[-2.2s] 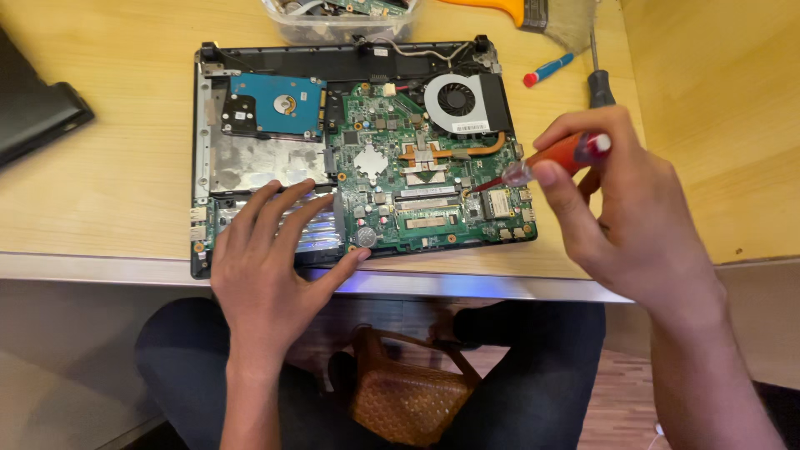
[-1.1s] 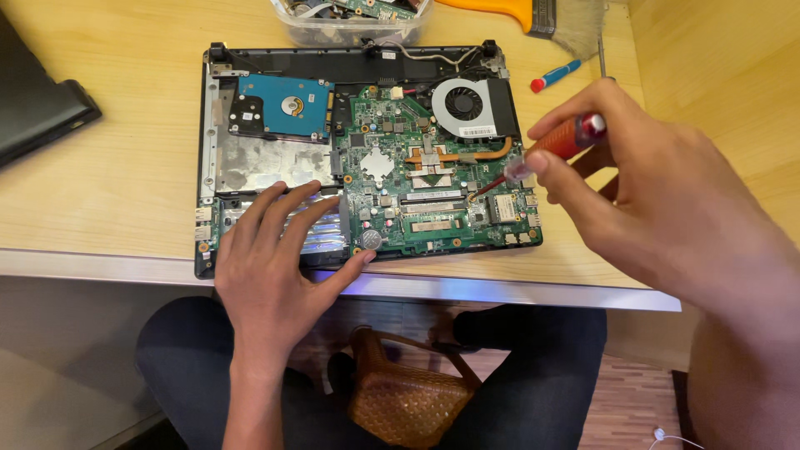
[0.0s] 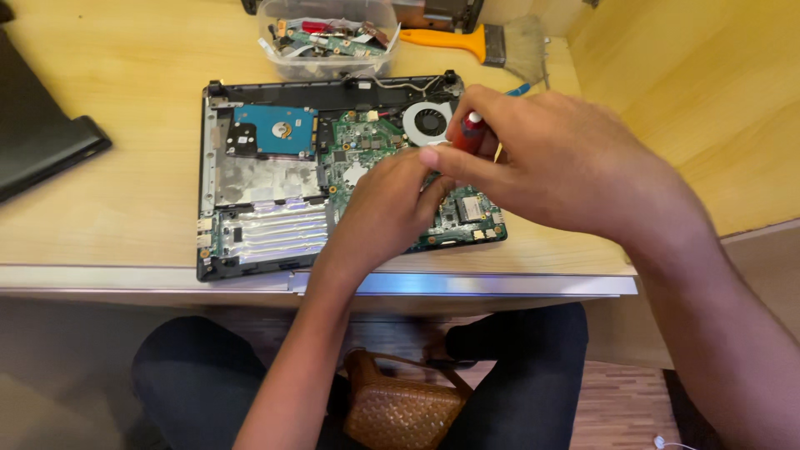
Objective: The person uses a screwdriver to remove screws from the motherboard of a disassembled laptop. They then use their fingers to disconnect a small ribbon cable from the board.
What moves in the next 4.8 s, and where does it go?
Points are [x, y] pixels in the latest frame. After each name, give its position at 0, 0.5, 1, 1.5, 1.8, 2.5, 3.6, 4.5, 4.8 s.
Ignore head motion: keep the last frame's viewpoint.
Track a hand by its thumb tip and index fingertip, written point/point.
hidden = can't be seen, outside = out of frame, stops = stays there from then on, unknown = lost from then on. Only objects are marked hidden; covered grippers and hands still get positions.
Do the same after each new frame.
red-orange handled screwdriver: [465, 138] [480, 135] [480, 154] [497, 161] [488, 160] [485, 144] [469, 144] [454, 155] [463, 170]
left hand: [452, 174]/[454, 168] [482, 172]/[488, 171] [476, 185]/[478, 154] [502, 184]/[499, 150] [499, 184]/[498, 163] [480, 172]/[489, 142] [473, 174]/[469, 162] [459, 189]/[459, 189] [478, 185]/[470, 164]
right hand: [428, 153]/[470, 149] [454, 139]/[483, 147] [487, 144]/[481, 148] [506, 111]/[515, 108] [503, 142]/[506, 128] [492, 145]/[482, 140] [478, 152]/[474, 142] [455, 161]/[451, 135] [460, 138]/[477, 134]

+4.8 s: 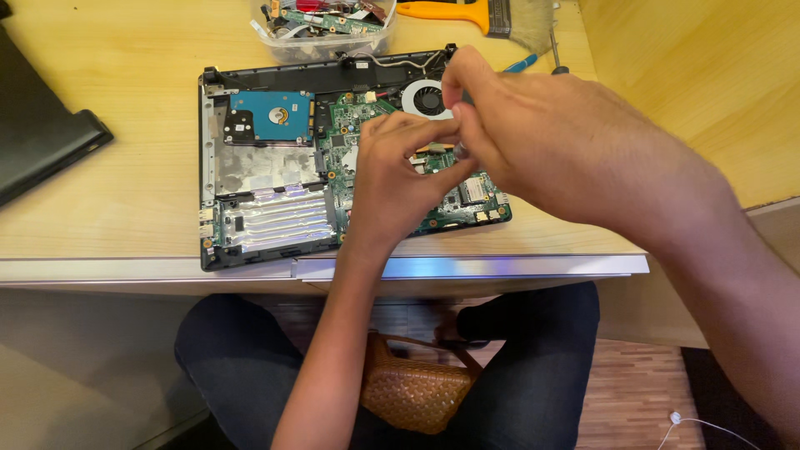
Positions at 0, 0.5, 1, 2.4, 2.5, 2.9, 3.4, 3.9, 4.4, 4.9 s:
red-orange handled screwdriver: [460, 146] [474, 144] [489, 143] [467, 132] [460, 139] [495, 116] [481, 122] [474, 132] [471, 135] [493, 118]
left hand: [478, 161]/[468, 140] [482, 156]/[477, 133] [491, 161]/[498, 138] [464, 165]/[476, 139] [450, 166]/[453, 152] [484, 161]/[457, 142] [487, 158]/[461, 146] [476, 167]/[473, 123] [477, 157]/[481, 141] [499, 152]/[477, 136]
right hand: [454, 112]/[472, 108] [473, 121]/[467, 92] [502, 88]/[529, 85] [466, 158]/[470, 126] [454, 163]/[460, 133] [451, 128]/[477, 129] [460, 124]/[475, 118] [472, 142]/[439, 85] [461, 151]/[439, 102] [473, 126]/[473, 95]

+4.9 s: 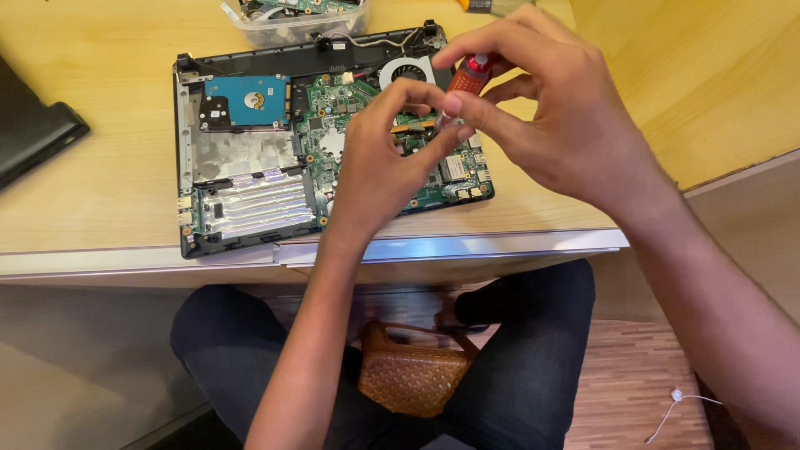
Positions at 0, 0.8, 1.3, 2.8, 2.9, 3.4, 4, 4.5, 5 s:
red-orange handled screwdriver: [462, 90] [519, 83] [470, 118] [473, 124] [472, 125] [493, 116] [541, 78] [538, 77] [534, 72]
left hand: [472, 126]/[450, 110] [435, 159]/[435, 142] [430, 146]/[433, 126] [429, 150]/[390, 109] [432, 152]/[395, 111] [401, 118]/[388, 90] [393, 130]/[405, 126] [401, 139]/[406, 134] [401, 136]/[404, 132]
right hand: [442, 98]/[439, 66] [543, 56]/[555, 27] [498, 100]/[493, 74] [495, 116]/[513, 75] [493, 118]/[505, 85] [525, 102]/[544, 74] [558, 57]/[602, 10] [553, 55]/[593, 9] [553, 51]/[591, 4]

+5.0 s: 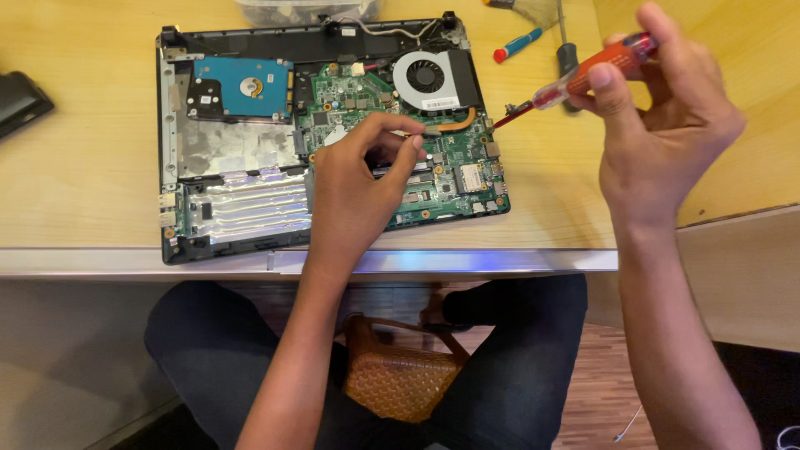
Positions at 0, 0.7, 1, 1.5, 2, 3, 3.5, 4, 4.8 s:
red-orange handled screwdriver: [572, 84] [568, 89] [560, 81] [539, 64] [556, 66] [543, 58] [555, 59] [519, 84] hidden
left hand: [417, 141]/[421, 137] [416, 140]/[419, 138] [417, 141]/[421, 138] [414, 140]/[423, 134] [556, 95]/[547, 72] [554, 93]/[546, 66] [560, 95]/[540, 82] [555, 99]/[523, 87] [560, 108]/[531, 99]
right hand: [597, 62]/[648, 14] [591, 62]/[635, 17] [567, 45]/[583, 43] [544, 46]/[552, 29] outside/[566, 29] [551, 39]/[530, 38] [541, 38]/[541, 53] [516, 26]/[507, 18] [526, 64]/[529, 26]

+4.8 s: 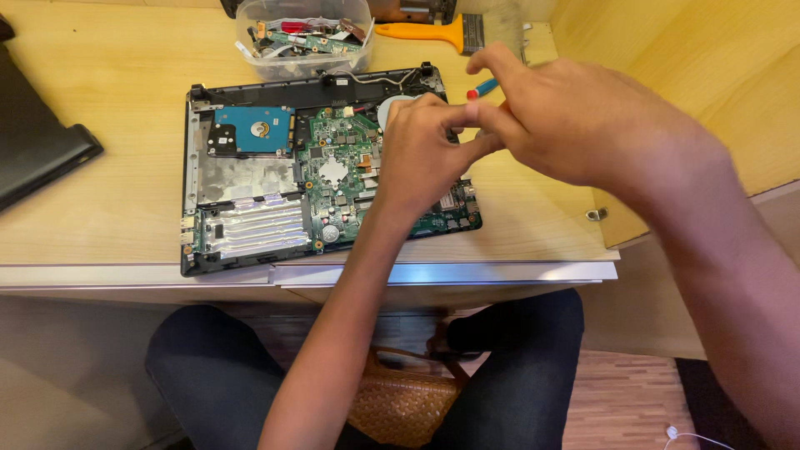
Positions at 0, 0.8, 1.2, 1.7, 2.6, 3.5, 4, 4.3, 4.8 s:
red-orange handled screwdriver: hidden [481, 109] [481, 116] [472, 122] [489, 116] [502, 107] [462, 106] [378, 77] [407, 113]
left hand: [511, 138]/[489, 132] [493, 127]/[486, 111] [505, 130]/[483, 122] [481, 128]/[484, 122] [502, 132]/[472, 124] [498, 136]/[502, 107] [488, 136]/[458, 124] [417, 78]/[399, 72] [441, 120]/[425, 113]
right hand: [472, 104]/[480, 74] [467, 54]/[498, 89] [462, 63]/[498, 89] [476, 69]/[481, 68] [494, 86]/[496, 90] [510, 80]/[516, 70] [480, 106]/[465, 60] [489, 147]/[492, 120] [463, 178]/[469, 160]

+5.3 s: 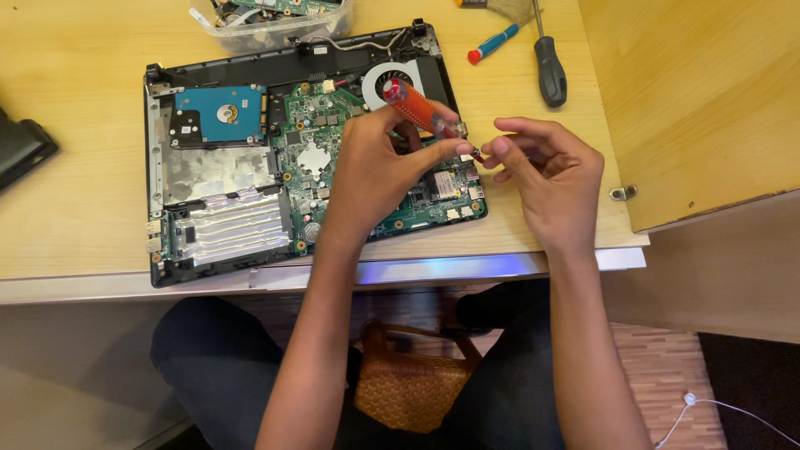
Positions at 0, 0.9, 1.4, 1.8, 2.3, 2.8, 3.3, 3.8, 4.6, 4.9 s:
red-orange handled screwdriver: [431, 119] [427, 118] [428, 119] [410, 59] [434, 41] [440, 40] [441, 34] [439, 40] [426, 36] [416, 32]
left hand: [472, 146]/[452, 127] [468, 139]/[447, 126] [468, 142]/[447, 129] [453, 73]/[414, 71] [477, 70]/[440, 68] [469, 73]/[440, 67] [479, 68]/[446, 61] [480, 74]/[442, 68] [458, 62]/[429, 64] [455, 50]/[425, 52]
right hand: [494, 138]/[498, 124] [487, 161]/[479, 142] [490, 162]/[472, 145] [504, 153]/[489, 130] [504, 161]/[486, 141] [501, 157]/[486, 145] stops

